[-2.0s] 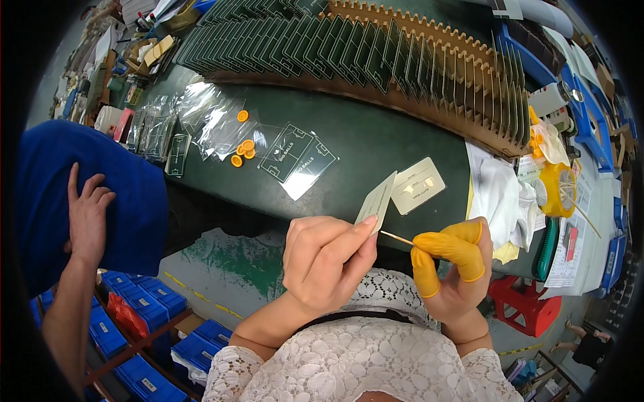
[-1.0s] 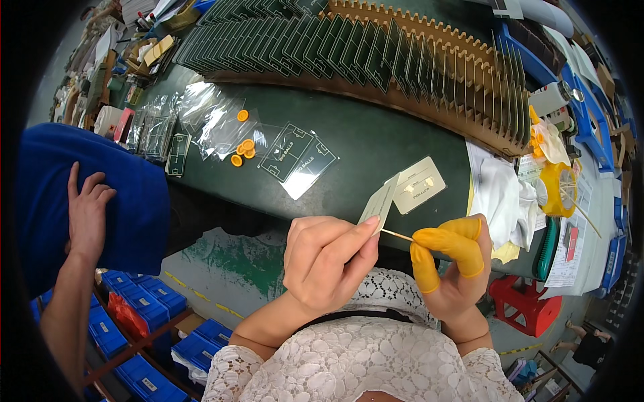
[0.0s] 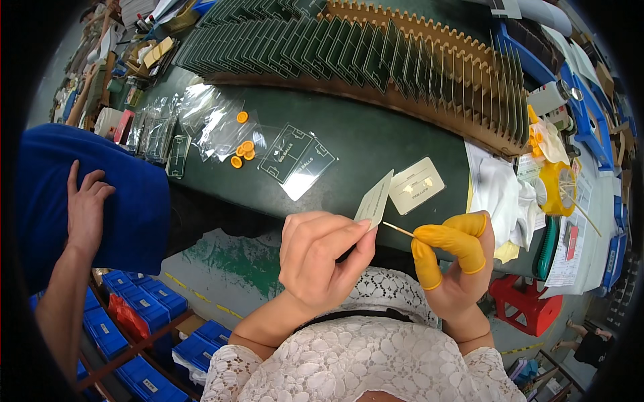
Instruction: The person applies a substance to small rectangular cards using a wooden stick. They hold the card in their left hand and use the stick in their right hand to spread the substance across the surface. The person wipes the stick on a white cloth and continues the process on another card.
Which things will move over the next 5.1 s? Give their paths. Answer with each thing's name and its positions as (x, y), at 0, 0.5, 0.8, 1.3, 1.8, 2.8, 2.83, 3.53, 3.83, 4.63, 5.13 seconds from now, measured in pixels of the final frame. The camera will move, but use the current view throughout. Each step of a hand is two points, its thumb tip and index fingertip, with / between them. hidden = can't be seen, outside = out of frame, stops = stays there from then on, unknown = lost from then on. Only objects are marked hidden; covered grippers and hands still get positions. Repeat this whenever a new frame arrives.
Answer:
green soccer-pitch card with pale back: (374, 202) (373, 202) (373, 202) (373, 203) (356, 202) (358, 202) (359, 203) (367, 208) stops
thin wooden stick: (401, 230) (399, 231) (399, 231) (397, 233) (429, 215) (422, 229) (419, 235) (396, 228) (397, 228) (400, 224) (401, 223)
left hand: (366, 226)/(365, 221) (365, 230)/(363, 223) (364, 229)/(362, 222) (358, 226)/(360, 224) (348, 218)/(344, 211) (355, 225)/(351, 222) (355, 226)/(353, 223) (354, 224)/(357, 225) unknown
right hand: (410, 246)/(423, 228) (407, 247)/(419, 229) (408, 246)/(420, 228) (406, 248)/(417, 231) (432, 229)/(444, 216) (429, 241)/(440, 227) (426, 245)/(437, 230) (407, 244)/(418, 228) stops

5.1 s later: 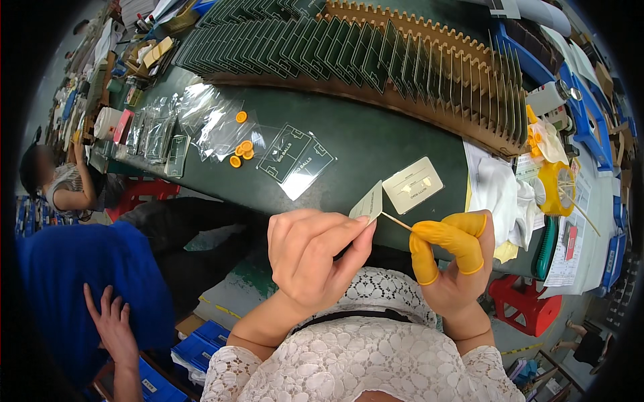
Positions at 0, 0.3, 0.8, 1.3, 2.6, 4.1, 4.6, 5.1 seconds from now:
green soccer-pitch card with pale back: (367, 206) (367, 206) (367, 205) (363, 204) (361, 202) (335, 194) (351, 220) (382, 228)
thin wooden stick: (399, 222) (402, 221) (396, 225) (393, 228) hidden (440, 219) (459, 213) (485, 197)
left hand: (364, 225)/(360, 219) (363, 226)/(360, 220) (357, 222)/(358, 220) (357, 224)/(359, 219) (336, 187)/(337, 183) (337, 200)/(323, 193) (364, 215)/(358, 209) (380, 233)/(374, 222)
right hand: (407, 240)/(421, 225) (408, 239)/(421, 223) (405, 242)/(416, 226) (403, 245)/(413, 229) (480, 195)/(482, 187) (438, 230)/(452, 221) (461, 228)/(472, 217) (480, 218)/(478, 209)

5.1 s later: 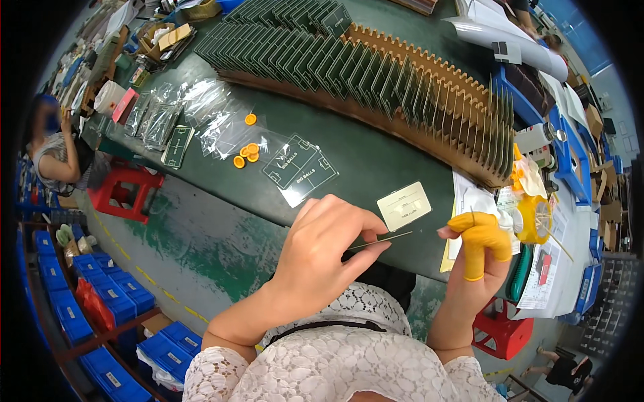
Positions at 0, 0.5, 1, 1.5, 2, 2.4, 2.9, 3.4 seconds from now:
green soccer-pitch card with pale back: (380, 240) (382, 246) (368, 233) (358, 240) (343, 223) (345, 222) (358, 222) (364, 229)
thin wooden stick: (473, 218) (423, 212) (477, 198) (433, 215) (413, 220) (409, 217) (418, 229) (395, 235)
left hand: (377, 245)/(375, 233) (377, 251)/(382, 226) (360, 239)/(365, 235) (359, 237)/(361, 233) (344, 223)/(344, 219) (347, 221)/(346, 218) (353, 228)/(357, 223) (357, 234)/(361, 229)
right hand: (467, 236)/(466, 228) (393, 255)/(406, 222) (443, 228)/(451, 204) (432, 235)/(439, 214) (418, 232)/(427, 224) (416, 229)/(424, 224) (423, 242)/(431, 230) (402, 253)/(414, 236)

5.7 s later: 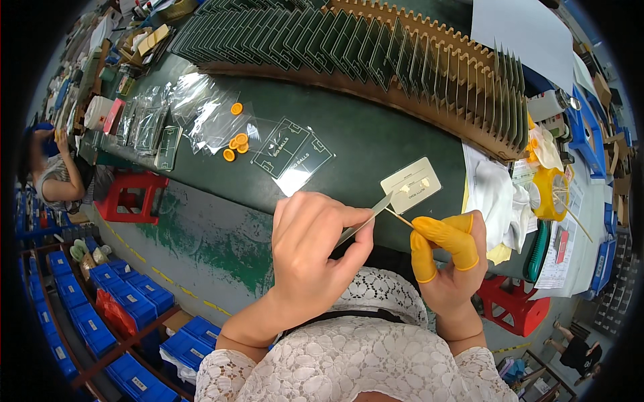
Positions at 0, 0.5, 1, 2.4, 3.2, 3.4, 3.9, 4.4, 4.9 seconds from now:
thin wooden stick: (401, 218) (401, 218) (398, 221) (409, 225) (400, 226) (401, 226) (401, 227) (397, 229) (400, 246)
right hand: (409, 237)/(421, 220) (408, 238)/(421, 220) (408, 239)/(417, 222) (413, 243)/(424, 227) (406, 242)/(417, 224) (406, 244)/(418, 226) (406, 245)/(418, 227) (404, 246)/(416, 227) (406, 255)/(417, 240)

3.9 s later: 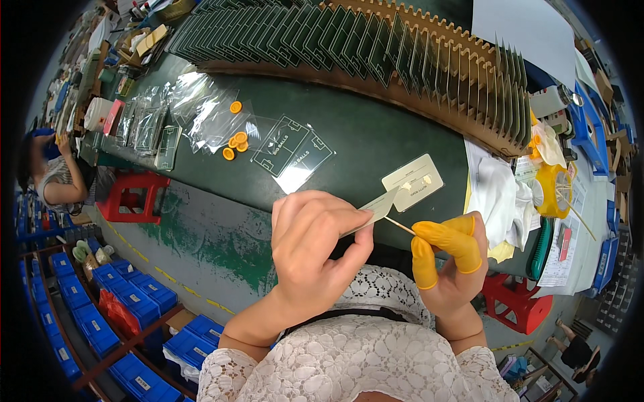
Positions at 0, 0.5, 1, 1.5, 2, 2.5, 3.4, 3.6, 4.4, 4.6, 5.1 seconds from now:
green soccer-pitch card with pale back: (373, 212) (373, 210) (373, 208) (380, 224) (368, 213) (364, 205) (322, 192) (326, 196) (342, 213) (339, 212) (335, 202)
thin wooden stick: (402, 225) (399, 227) (401, 245) (453, 208) (472, 196) (473, 196) (418, 200) (418, 198) (425, 204) stops
white wiping cloth: (493, 193) (493, 193) (493, 193) (493, 193) (493, 193) (493, 193) (493, 193) (493, 193) (493, 193) (506, 212) (538, 222)
right hand: (408, 243)/(420, 225) (405, 244)/(418, 225) (408, 253)/(419, 239) (452, 221)/(463, 213) (471, 212)/(481, 203) (473, 213)/(482, 203) (422, 214)/(433, 206) (422, 213)/(432, 205) (510, 184)/(519, 183) (475, 178)/(487, 178) (527, 230)/(522, 222)

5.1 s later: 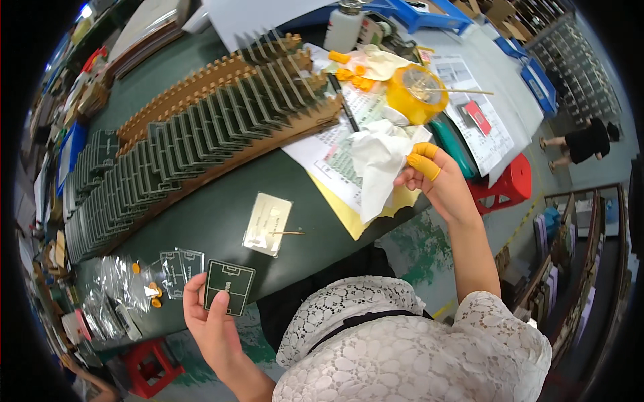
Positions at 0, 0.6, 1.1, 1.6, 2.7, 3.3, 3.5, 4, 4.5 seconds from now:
green soccer-pitch card with pale back: (228, 287) (227, 284) (231, 279) (231, 279) (220, 281) (220, 283) (215, 286) (224, 276) (221, 285)
white wiping cloth: (380, 166) (396, 167) (517, 175) (403, 31) (375, 21) outside outside (521, 38) (460, 24)
white bottle with metal flip lid: (343, 28) (343, 28) (343, 28) (343, 28) (340, 33) outside outside (485, 36) (392, 32)
left hand: (223, 293)/(203, 272) (224, 289)/(202, 267) (227, 286)/(204, 263) (224, 288)/(202, 266) (216, 288)/(194, 269) (216, 292)/(194, 272) (212, 292)/(190, 272) (219, 284)/(197, 260) (216, 292)/(194, 270)
right hand: (412, 157)/(404, 153) (411, 173)/(402, 172) (478, 151)/(460, 129) (379, 11)/(372, 4) outside outside outside (512, 6)/outside outside

